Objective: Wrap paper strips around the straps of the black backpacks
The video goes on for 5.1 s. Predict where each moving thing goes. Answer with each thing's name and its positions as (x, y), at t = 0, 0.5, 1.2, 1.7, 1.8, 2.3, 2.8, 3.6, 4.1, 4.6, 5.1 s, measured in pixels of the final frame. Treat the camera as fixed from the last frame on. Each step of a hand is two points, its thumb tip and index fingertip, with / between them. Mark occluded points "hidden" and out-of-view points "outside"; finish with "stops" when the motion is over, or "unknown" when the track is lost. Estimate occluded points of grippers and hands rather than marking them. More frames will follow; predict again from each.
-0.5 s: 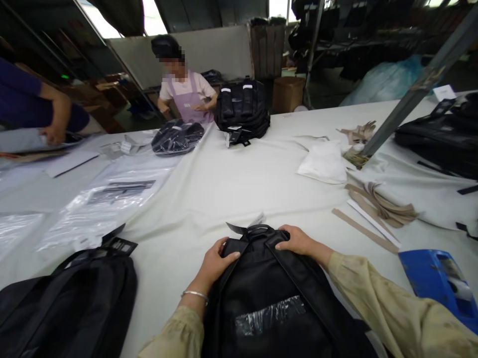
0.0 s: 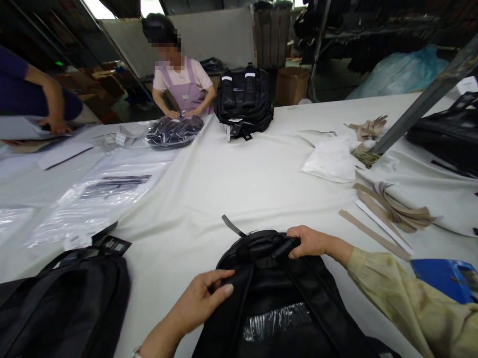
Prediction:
black backpack: (276, 306) (274, 297) (273, 297) (272, 296) (272, 298) (278, 293) (273, 312) (278, 327) (282, 341) (282, 334) (284, 352)
left hand: (232, 285)/(235, 271) (252, 281)/(256, 244) (242, 268)/(259, 250) (248, 249)/(243, 249) (247, 245)/(240, 247) (252, 242)/(248, 238) (277, 267)/(269, 241) outside outside outside outside
right hand: (293, 257)/(290, 249) (289, 258)/(280, 237) (285, 258)/(279, 247) (279, 243)/(283, 234) (281, 238)/(288, 233) (275, 261)/(266, 241) outside/(276, 313) outside outside outside (356, 354)/(356, 338)

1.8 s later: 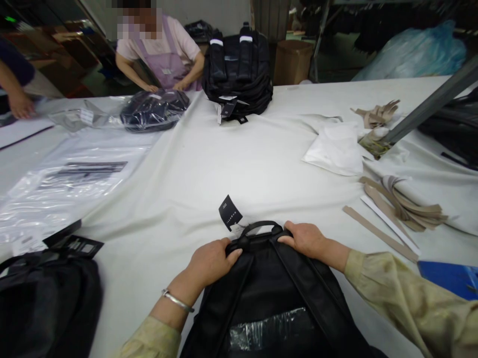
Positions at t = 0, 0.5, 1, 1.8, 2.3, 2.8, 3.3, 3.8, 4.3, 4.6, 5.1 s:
black backpack: (269, 310) (275, 305) (270, 329) (276, 343) outside (279, 352) outside outside outside outside outside
left hand: (241, 248)/(233, 249) (246, 244)/(242, 239) (274, 271)/(266, 242) outside outside outside outside outside outside outside/(337, 357) outside
right hand: (279, 240)/(287, 233) (273, 266)/(263, 242) outside/(275, 336) outside outside outside outside/(362, 354) outside outside outside outside

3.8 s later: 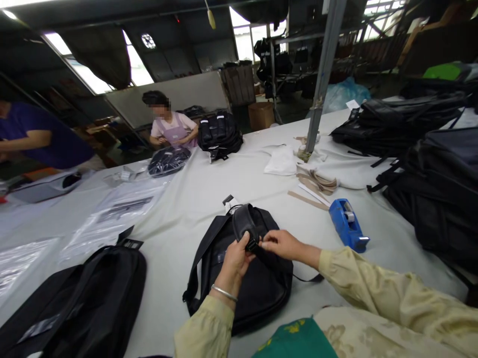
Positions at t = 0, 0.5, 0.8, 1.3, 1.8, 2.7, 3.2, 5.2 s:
left hand: (251, 231)/(254, 234) (254, 231)/(259, 233) (249, 231)/(256, 233) (251, 231)/(260, 233) (244, 224)/(253, 226) (229, 209)/(241, 211) (247, 254)/(250, 258) unknown
right hand: (263, 247)/(263, 245) (266, 252)/(265, 256) (262, 255)/(260, 256) (262, 251)/(261, 256) (262, 248)/(262, 253) (263, 259)/(260, 255) (270, 252)/(268, 250) unknown

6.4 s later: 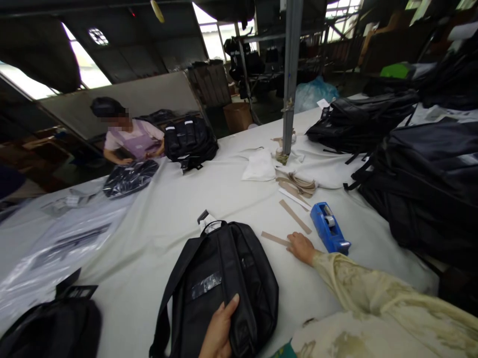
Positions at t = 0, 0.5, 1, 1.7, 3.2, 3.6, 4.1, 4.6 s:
black backpack: (223, 288) (225, 294) (224, 295) (219, 300) (221, 297) (222, 296) (218, 284) (218, 280)
brown and white paper strip: (278, 240) (267, 261) (231, 306) (213, 312) (228, 305) (238, 304) (243, 295) (244, 294)
left hand: (241, 295)/(240, 293) (238, 298)/(240, 296) (243, 296)/(246, 295) (247, 299)/(247, 303) (238, 295)/(243, 297) (240, 296)/(243, 297) (236, 293)/(239, 297) (235, 292)/(237, 297)
right hand: (290, 250)/(290, 244) (285, 257)/(284, 259) (250, 289)/(254, 294) (245, 289)/(242, 284) (240, 302)/(237, 293) (243, 302)/(243, 293) (342, 222)/(340, 227) (347, 245)/(348, 249)

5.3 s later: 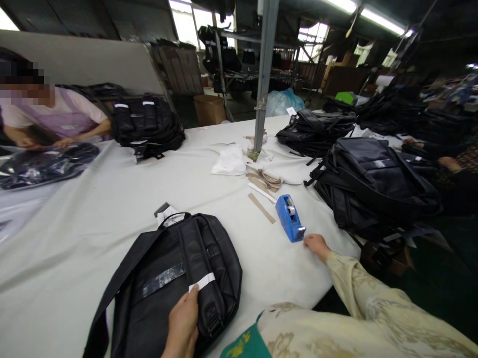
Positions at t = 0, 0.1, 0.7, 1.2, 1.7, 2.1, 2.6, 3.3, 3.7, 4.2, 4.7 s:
black backpack: (173, 288) (176, 290) (178, 293) (179, 291) (181, 289) (181, 289) (183, 289) (183, 288) (184, 292) (179, 300) (204, 277)
brown and white paper strip: (202, 282) (205, 283) (205, 285) (206, 285) (207, 283) (204, 282) (203, 281) (211, 279) (215, 278) (226, 258) (236, 241)
piece of clear tape: (305, 240) (307, 250) (206, 284) (207, 282) (209, 281) (206, 280) (205, 280) (210, 279) hidden hidden hidden
left hand: (199, 286)/(202, 287) (200, 286)/(203, 287) (200, 285)/(208, 292) (199, 285)/(207, 292) (201, 284)/(208, 289) (199, 285)/(204, 286) (200, 285)/(204, 285) (204, 282)/(212, 288) (212, 281)/(220, 288) outside (134, 338)/(142, 340)
right hand: (303, 241)/(306, 245) (299, 247)/(303, 251) (210, 284)/(214, 282) (217, 280)/(217, 282) (223, 278)/(221, 277) (216, 277)/(216, 279) (214, 279)/(213, 279) (207, 283)/(212, 287) (210, 272)/(213, 284) (211, 309)/(205, 289) (251, 277)/(244, 280)

